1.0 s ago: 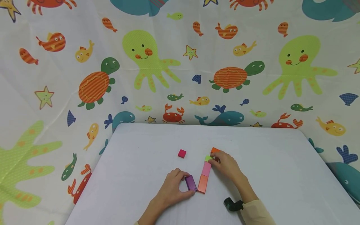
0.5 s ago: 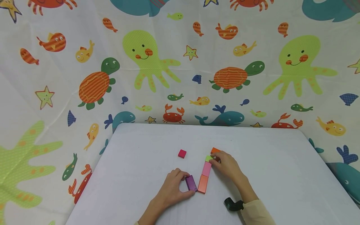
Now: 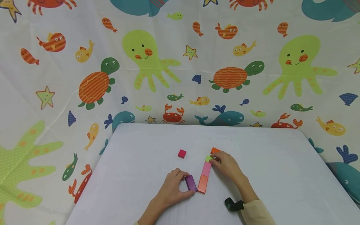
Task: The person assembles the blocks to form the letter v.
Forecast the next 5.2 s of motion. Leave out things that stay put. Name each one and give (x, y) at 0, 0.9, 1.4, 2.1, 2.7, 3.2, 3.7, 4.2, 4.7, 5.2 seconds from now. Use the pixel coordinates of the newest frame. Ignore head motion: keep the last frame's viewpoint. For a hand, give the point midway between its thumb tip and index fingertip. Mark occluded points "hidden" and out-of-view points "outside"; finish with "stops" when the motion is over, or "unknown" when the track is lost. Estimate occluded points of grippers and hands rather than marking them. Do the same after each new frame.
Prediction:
orange rectangular block: (215, 151) (215, 151) (215, 151) (215, 151) (217, 152) (217, 152) (217, 153) (216, 151) (214, 150) (208, 148)
right hand: (208, 160) (207, 160) (207, 160) (211, 157) (216, 155) (218, 156) (218, 156) (217, 153) (215, 152) (208, 149)

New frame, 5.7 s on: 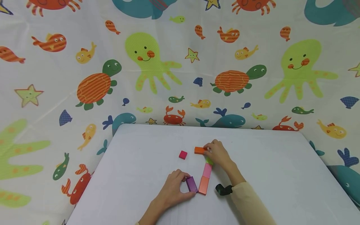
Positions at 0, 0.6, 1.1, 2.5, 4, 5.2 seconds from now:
orange rectangular block: (201, 151) (199, 153) (199, 153) (199, 153) (200, 153) (189, 160)
left hand: (190, 187) (188, 190) (187, 189) (183, 161) (190, 154) (180, 160)
right hand: (201, 151) (199, 153) (203, 162) (202, 186) stops

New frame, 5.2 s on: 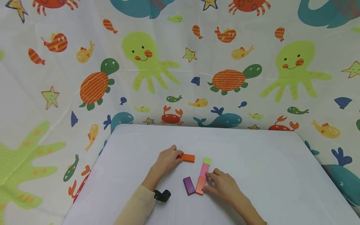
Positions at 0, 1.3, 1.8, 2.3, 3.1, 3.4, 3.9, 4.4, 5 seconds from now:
orange rectangular block: (188, 158) (179, 164) (179, 164) (179, 165) (180, 164) (179, 162) (179, 162) (179, 166) (178, 165)
small red cube: (179, 156) (171, 158) (170, 154) stops
left hand: (179, 158) (172, 162) (174, 165) (176, 167) (176, 166) (175, 163) (175, 163) (174, 166) (174, 165)

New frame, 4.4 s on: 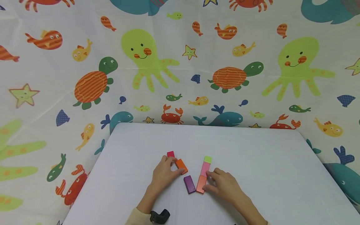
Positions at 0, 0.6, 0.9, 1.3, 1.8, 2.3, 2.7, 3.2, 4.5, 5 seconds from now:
orange rectangular block: (181, 166) (181, 165) (180, 160) (182, 158) (183, 159) (181, 161) stops
left hand: (177, 166) (176, 165) (175, 161) (178, 159) (179, 159) (177, 162) (177, 162) (176, 162) (172, 156) (166, 150)
right hand: (202, 182) (201, 180) (197, 175) (199, 171) unknown

